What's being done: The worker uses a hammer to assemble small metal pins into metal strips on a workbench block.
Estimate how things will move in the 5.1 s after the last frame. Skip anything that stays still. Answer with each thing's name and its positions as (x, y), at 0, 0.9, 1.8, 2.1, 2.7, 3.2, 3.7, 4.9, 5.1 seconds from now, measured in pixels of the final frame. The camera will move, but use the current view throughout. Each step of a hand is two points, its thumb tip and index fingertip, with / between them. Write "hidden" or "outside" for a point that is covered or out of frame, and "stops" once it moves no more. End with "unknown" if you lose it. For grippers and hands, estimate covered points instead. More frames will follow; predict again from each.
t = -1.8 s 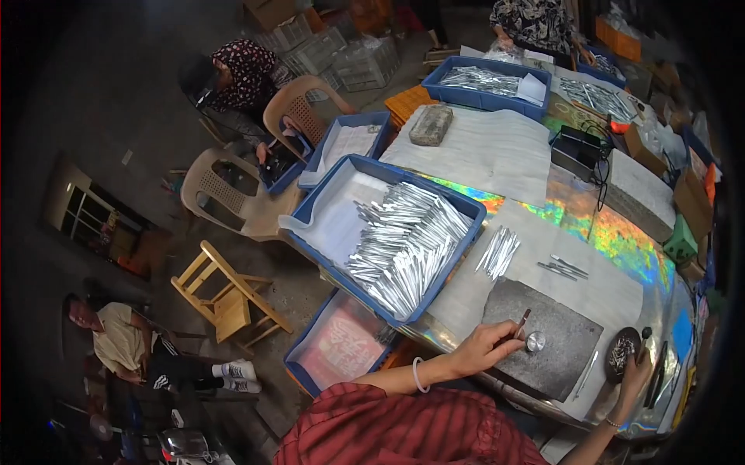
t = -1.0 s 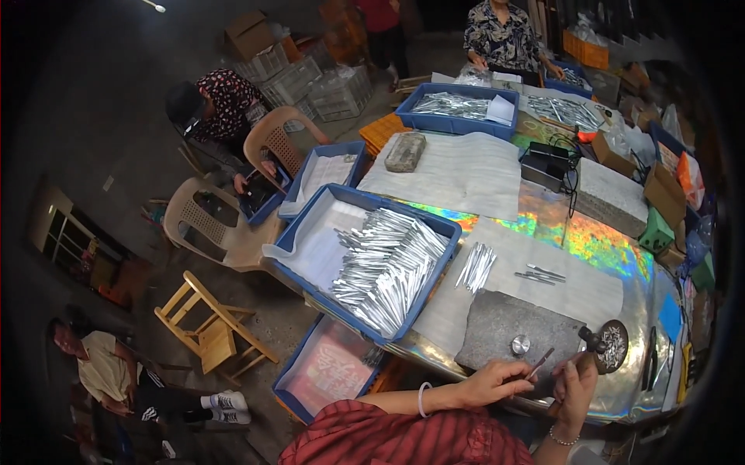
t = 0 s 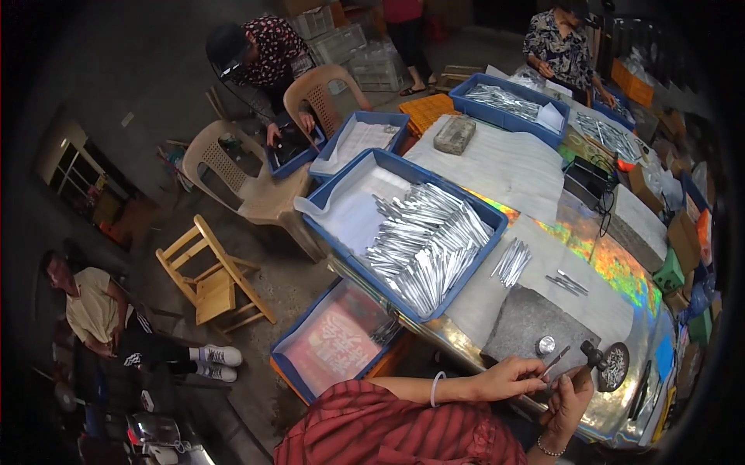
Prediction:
ball-peen hammer with wooden handle: (587, 365) (582, 364) (578, 369) (581, 371) (578, 376) (576, 380) (579, 391) (562, 391) (557, 395)
slim silver metal strip piece: (553, 363) (551, 362) (551, 363) (555, 363) (551, 366) (549, 371) (547, 401) (527, 401) (519, 404)
left hand: (540, 384)/(543, 382) (540, 385)/(541, 382) (541, 384)/(543, 384) (544, 384)/(545, 384) (542, 387)/(541, 388) (539, 393)/(538, 393) (524, 413)/(530, 401) outside outside

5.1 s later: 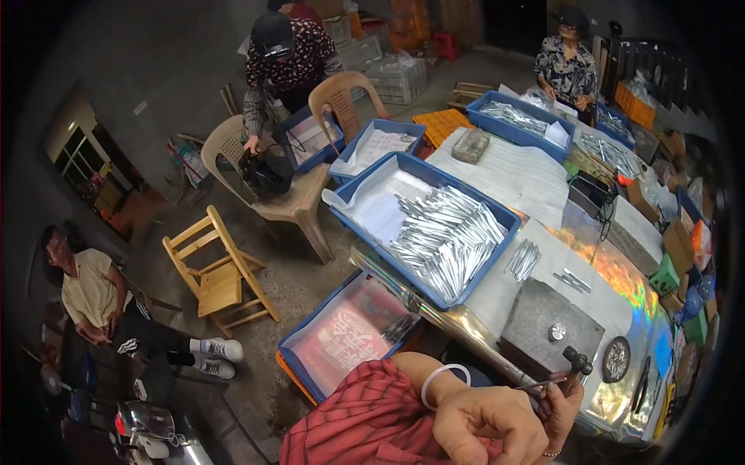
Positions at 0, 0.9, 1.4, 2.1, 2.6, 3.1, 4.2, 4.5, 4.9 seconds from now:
ball-peen hammer with wooden handle: (574, 372) (574, 363) (582, 352) (585, 362) (587, 348) (597, 355) (582, 350) stops
slim silver metal strip piece: (539, 384) (545, 372) (556, 371) (568, 371) (568, 355) (552, 337) (542, 329) (551, 343) (552, 342)
left hand: outside outside (593, 357)/(613, 351) (587, 423)/(610, 418) (556, 362)/(564, 353) (545, 348)/(543, 352) (548, 344)/(553, 348) (554, 354)/(556, 351) (552, 355)/(550, 353)
right hand: (553, 385)/(559, 378) (555, 374)/(555, 368) (560, 370)/(563, 363) (563, 376)/(570, 373) (568, 360)/(570, 357) (577, 362)/(582, 362) (563, 358)/(566, 357) stops

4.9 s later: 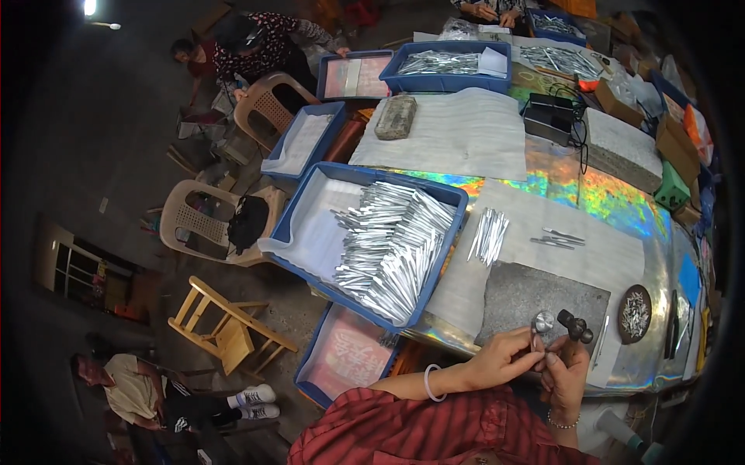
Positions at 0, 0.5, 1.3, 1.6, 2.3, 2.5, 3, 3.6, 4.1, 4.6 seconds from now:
ball-peen hammer with wooden handle: (573, 337) (573, 350) (582, 339) (576, 334) (569, 338) (558, 344) (561, 325) (579, 328) (572, 333) (570, 334)
slim silver metal strip piece: (537, 338) (538, 331) (527, 318) (530, 313) (527, 318) (519, 318) (498, 303) (516, 304) stops
left hand: (537, 356)/(535, 353) (542, 350)/(543, 352) (533, 338)/(541, 331) (531, 326)/(539, 324) (526, 329)/(534, 326) (527, 329)/(534, 327) (506, 312)/(508, 310) (531, 321)/(531, 318) stops
right hand: (548, 356)/(555, 349) (547, 355)/(555, 350) (557, 350)/(556, 353) (552, 346)/(550, 348) (545, 345)/(551, 340) (538, 350)/(553, 341) (548, 340)/(567, 314) (567, 340)/(570, 327) (560, 342)/(563, 331) (559, 343)/(563, 331)

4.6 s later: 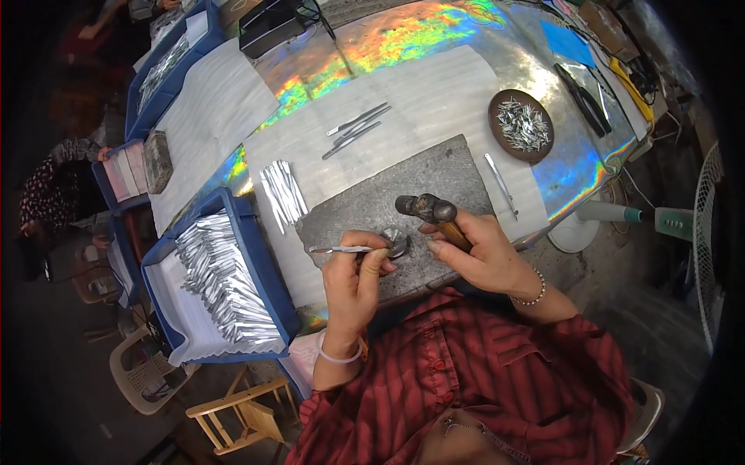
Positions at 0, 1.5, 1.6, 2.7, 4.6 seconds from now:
ball-peen hammer with wooden handle: (445, 224) (398, 351) (399, 350) (421, 219) (422, 214)
slim silver metal strip piece: (349, 249) (401, 251) (401, 250) (306, 267) (404, 262)
left hand: (381, 250)/(381, 246) (396, 256)/(403, 251) (395, 256)/(403, 251) (327, 271)/(344, 266) (405, 261)/(414, 240)
right hand: (438, 247)/(434, 227) (484, 325)/(457, 283) (484, 326)/(457, 284) (462, 235)/(447, 197) (506, 183)/(510, 171)

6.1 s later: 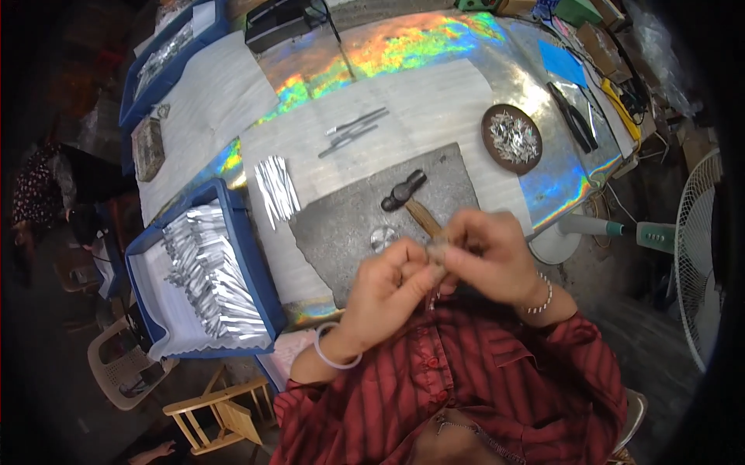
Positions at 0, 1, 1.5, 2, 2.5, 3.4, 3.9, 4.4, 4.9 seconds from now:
ball-peen hammer with wooden handle: (420, 214) (420, 214) (420, 214) (420, 214) (442, 213) (445, 220) (393, 297) (438, 275) (601, 442)
slim silver metal strip piece: (434, 279) (448, 277) (387, 265) (337, 255) (350, 244) (354, 247) (396, 259) (400, 260) (402, 260)
thin flat silver metal strip: (440, 258) (456, 253) (505, 202) (484, 193) stops
left hand: (435, 269)/(431, 268) (463, 242)/(460, 240) (340, 249)/(337, 243) (362, 260)/(360, 251) (376, 245)/(379, 242) (378, 247)/(379, 244) (395, 269)/(397, 247) (390, 260)/(398, 252) (392, 254)/(400, 250)
right hand: (441, 251)/(452, 251) (457, 205)/(470, 218) (492, 170)/(502, 169) (448, 245)/(452, 207) (455, 231)/(453, 199) (458, 251)/(449, 211) (408, 303)/(404, 280) (460, 305)/(453, 252) (516, 354)/(519, 322)

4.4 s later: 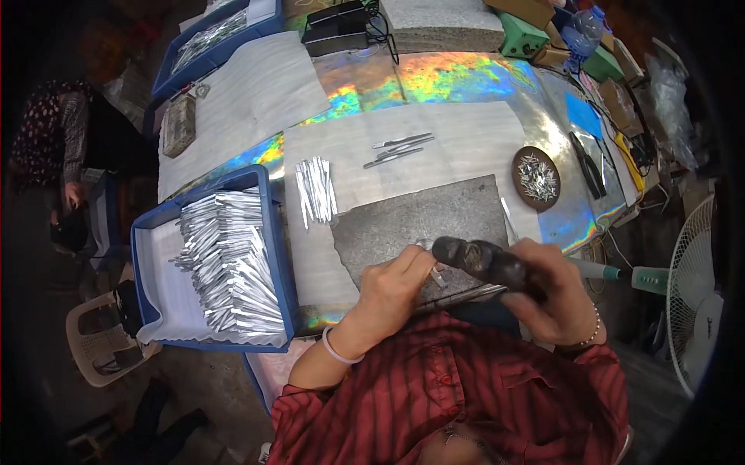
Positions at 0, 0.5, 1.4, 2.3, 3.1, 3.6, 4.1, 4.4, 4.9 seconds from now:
ball-peen hammer with wooden handle: (501, 271) (634, 397) (471, 232) stops
slim silver metal strip piece: (434, 272) (437, 271) (370, 235) (417, 225) hidden hidden (465, 270) (472, 275) (475, 279)
thin flat silver metal strip: (509, 220) (509, 220) (509, 220) (541, 238) hidden hidden (501, 265) (511, 268) (505, 269)
left hand: (424, 271)/(434, 263) (428, 266)/(437, 262) (398, 246)/(396, 235) (424, 236)/(432, 231) (465, 248)/(470, 247) (487, 257)/(486, 246) (458, 279)/(458, 268) (464, 285)/(462, 277) (475, 288)/(469, 286)
right hand: (502, 306)/(505, 257) (549, 347)/(558, 313) (500, 240)/(504, 215) (546, 217)/(545, 206) (525, 220)/(509, 215) (521, 244)/(515, 224) (483, 275)/(486, 261) (486, 281)/(494, 266) (490, 279)/(500, 279)

